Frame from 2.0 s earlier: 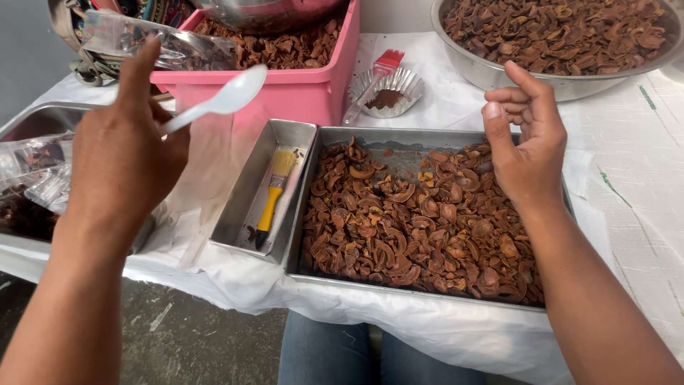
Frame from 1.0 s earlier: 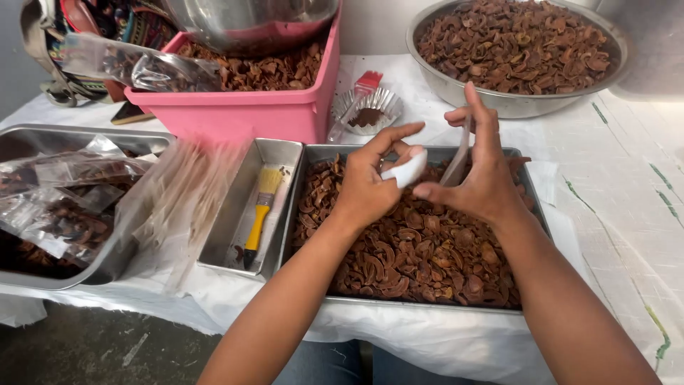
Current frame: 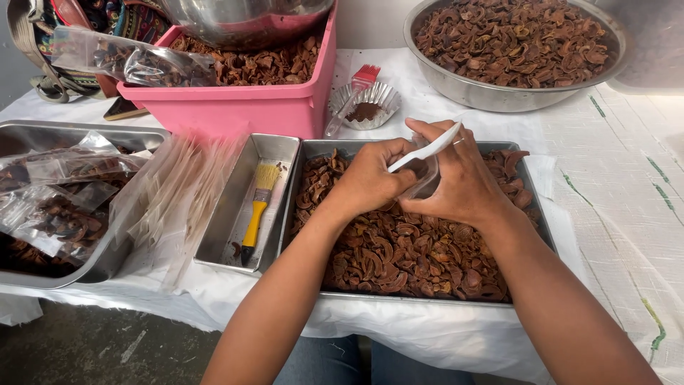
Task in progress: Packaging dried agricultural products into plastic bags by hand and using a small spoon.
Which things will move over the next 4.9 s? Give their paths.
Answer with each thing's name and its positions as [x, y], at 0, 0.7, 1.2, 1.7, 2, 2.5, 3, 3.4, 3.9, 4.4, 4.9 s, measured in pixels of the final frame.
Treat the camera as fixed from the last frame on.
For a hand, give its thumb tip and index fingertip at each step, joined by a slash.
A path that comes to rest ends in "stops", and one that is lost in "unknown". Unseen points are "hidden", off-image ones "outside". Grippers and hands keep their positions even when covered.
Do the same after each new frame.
white plastic spoon: [425, 151] [395, 121] [404, 102] [473, 145] [465, 159] [424, 160] [439, 154] [398, 156] [473, 197] [395, 175] [461, 229]
small clear plastic bag: [421, 173] [425, 158] [456, 138] [611, 105] [594, 104] [593, 102] [591, 103] [589, 100] [589, 102] [569, 100] [565, 102]
left hand: [414, 173]/[427, 158] [413, 137]/[409, 122] [378, 126]/[383, 118] [432, 157]/[456, 139] [447, 165]/[453, 155] [399, 166]/[415, 154] [420, 165]/[419, 159] [369, 166]/[390, 144] [460, 199]/[455, 191] [386, 171]/[381, 167] [425, 226]/[440, 225]
right hand: [394, 201]/[409, 119] [406, 184]/[423, 117] [429, 165]/[463, 97] [573, 88]/[665, 65] [545, 92]/[638, 65] [545, 91]/[635, 64] [544, 92]/[632, 67] [542, 92]/[631, 68] [538, 93]/[628, 67] [521, 98]/[603, 61] [519, 97]/[599, 60]

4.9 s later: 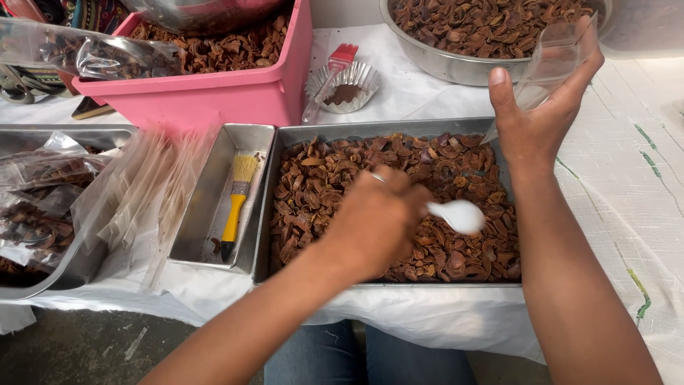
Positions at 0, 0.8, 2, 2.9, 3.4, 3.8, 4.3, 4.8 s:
white plastic spoon: [447, 212] [365, 145] [346, 138] [374, 156] [356, 143] [405, 139] [365, 150] [377, 164]
small clear plastic bag: [550, 70] [445, 117] [419, 140] [420, 143] [419, 147] [414, 147] [420, 141] [422, 142]
left hand: [409, 211]/[425, 209] [342, 159]/[335, 157] [327, 143]/[318, 142] [367, 154]/[365, 157] [339, 140]/[335, 147] [386, 134]/[382, 131] [347, 141]/[342, 129] [373, 159]/[367, 163]
right hand: [501, 67]/[586, 21] [430, 147]/[443, 89] [395, 180]/[411, 116] [400, 187]/[416, 117] [398, 192]/[417, 121] [391, 185]/[415, 124] [395, 178]/[419, 119] [401, 181]/[423, 117]

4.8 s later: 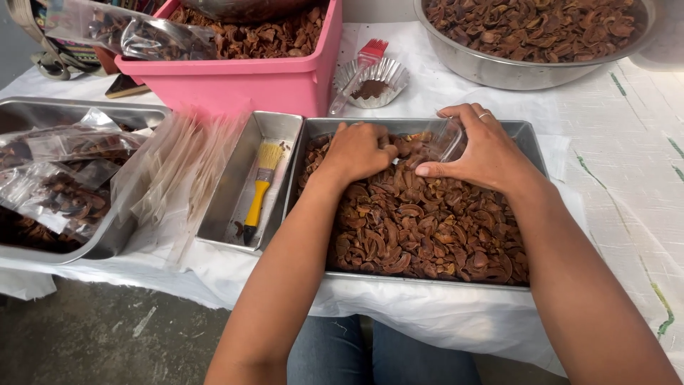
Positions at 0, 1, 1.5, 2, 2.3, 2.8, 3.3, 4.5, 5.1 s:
white plastic spoon: [397, 161] [415, 122] [423, 117] [441, 125] [417, 98] [398, 157] [416, 157] [371, 131] [401, 154]
small clear plastic bag: [445, 142] [441, 141] [445, 134] [450, 133] [458, 125] [458, 130] [466, 124] [456, 129] [455, 129]
left hand: [393, 156]/[387, 160] [398, 118]/[391, 113] [413, 116]/[399, 117] [426, 127]/[419, 131] [396, 106]/[390, 107] [387, 152]/[384, 147] [397, 144]/[395, 150] [356, 129]/[357, 117] [395, 151]/[390, 153]
right hand: [421, 180]/[447, 118] [415, 179]/[445, 118] [417, 171]/[449, 110] [418, 168]/[449, 104] [426, 159]/[459, 104] [428, 153]/[458, 105] [442, 147]/[465, 101] [430, 156]/[454, 109] [432, 157]/[453, 107]

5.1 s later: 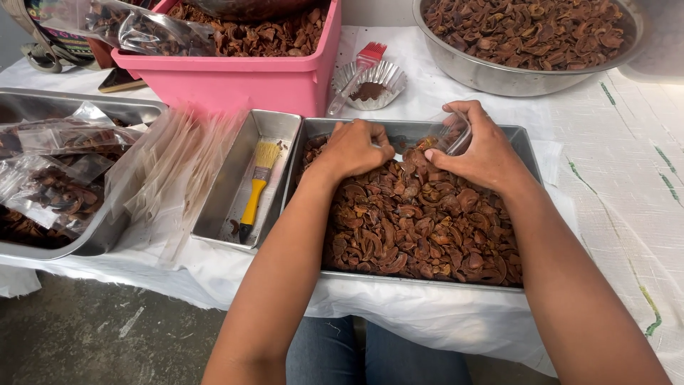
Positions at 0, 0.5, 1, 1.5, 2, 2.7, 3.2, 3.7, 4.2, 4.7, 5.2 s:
white plastic spoon: [398, 157] [370, 120] [431, 130] [383, 107] [393, 163] [383, 137] [420, 118] [378, 144] [404, 157] [402, 135] [415, 117]
small clear plastic bag: [451, 134] [444, 139] [440, 140] [450, 130] [460, 129] [452, 137] [442, 137] [463, 129] [460, 126] [430, 145] [439, 140]
left hand: [391, 153]/[386, 155] [357, 122]/[352, 121] [418, 129]/[409, 129] [366, 111]/[357, 102] [383, 165]/[377, 161] [367, 127]/[361, 134] [407, 119]/[399, 113] [363, 136]/[357, 122] [391, 149]/[383, 155] [387, 137]/[379, 134] [398, 118]/[389, 112]
right hand: [428, 161]/[449, 112] [424, 171]/[443, 119] [415, 164]/[436, 118] [422, 155]/[450, 105] [433, 150]/[455, 107] [438, 170]/[451, 116] [422, 166]/[444, 113] [437, 150]/[458, 112] [436, 151]/[458, 107] [413, 182]/[435, 125] [415, 168]/[437, 113]

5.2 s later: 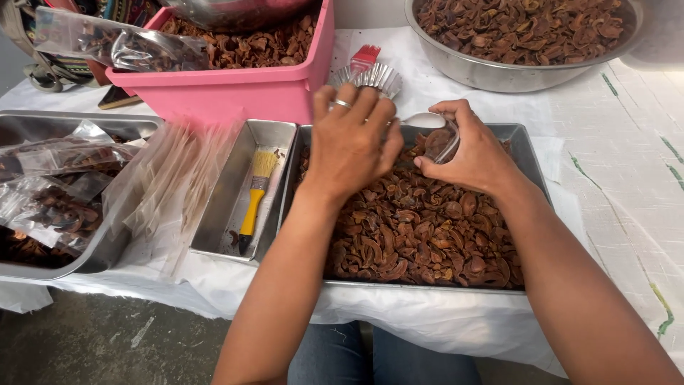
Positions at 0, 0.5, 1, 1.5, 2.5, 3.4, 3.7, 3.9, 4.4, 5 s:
white plastic spoon: [411, 121] [410, 134] [373, 131] [403, 155] [402, 132] [405, 99] [436, 130] [432, 124] [429, 128] [456, 130]
small clear plastic bag: [438, 141] [442, 139] [448, 134] [453, 132] [435, 140] [458, 120] [450, 131] [452, 129] [463, 126] [454, 165]
left hand: [394, 123]/[385, 117] [391, 132]/[381, 127] [357, 128]/[351, 120] [400, 157]/[394, 156] [395, 137]/[394, 134] [390, 108]/[382, 108] [420, 133]/[409, 136] [415, 127]/[403, 130] [414, 130]/[399, 132] [458, 154]/[441, 135]
right hand: [416, 171]/[435, 115] [423, 165]/[437, 115] [428, 163]/[447, 113] [436, 161]/[454, 112] [417, 173]/[441, 117] [425, 146]/[457, 90] [422, 153]/[445, 104] [424, 150]/[447, 102] [431, 146]/[453, 95] [485, 108]/[457, 92]

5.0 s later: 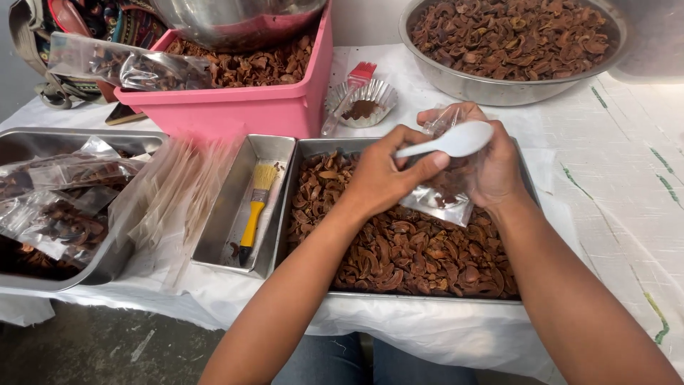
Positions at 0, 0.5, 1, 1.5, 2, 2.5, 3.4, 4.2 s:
white plastic spoon: [446, 143] [412, 161] [260, 112] [60, 159] [68, 140] [230, 193] [444, 134] [408, 134]
small clear plastic bag: [446, 176] [421, 188] [267, 85] [80, 170] [100, 162] stops
small clear plastic bag: hidden hidden hidden hidden hidden [197, 172] [424, 160] [426, 152]
left hand: [447, 166]/[432, 148] [425, 142]/[418, 143] [234, 73]/[234, 95] [36, 169]/[37, 173] [37, 146]/outside [197, 195]/[198, 193] [413, 113]/[407, 127] [408, 143]/[410, 128]
right hand: [472, 122]/[446, 107] [434, 128]/[426, 142] [455, 120]/[451, 114] [444, 123]/[443, 116] [447, 119]/[447, 113] [450, 118]/[450, 113] [392, 198]/[428, 99] [404, 176]/[433, 121]

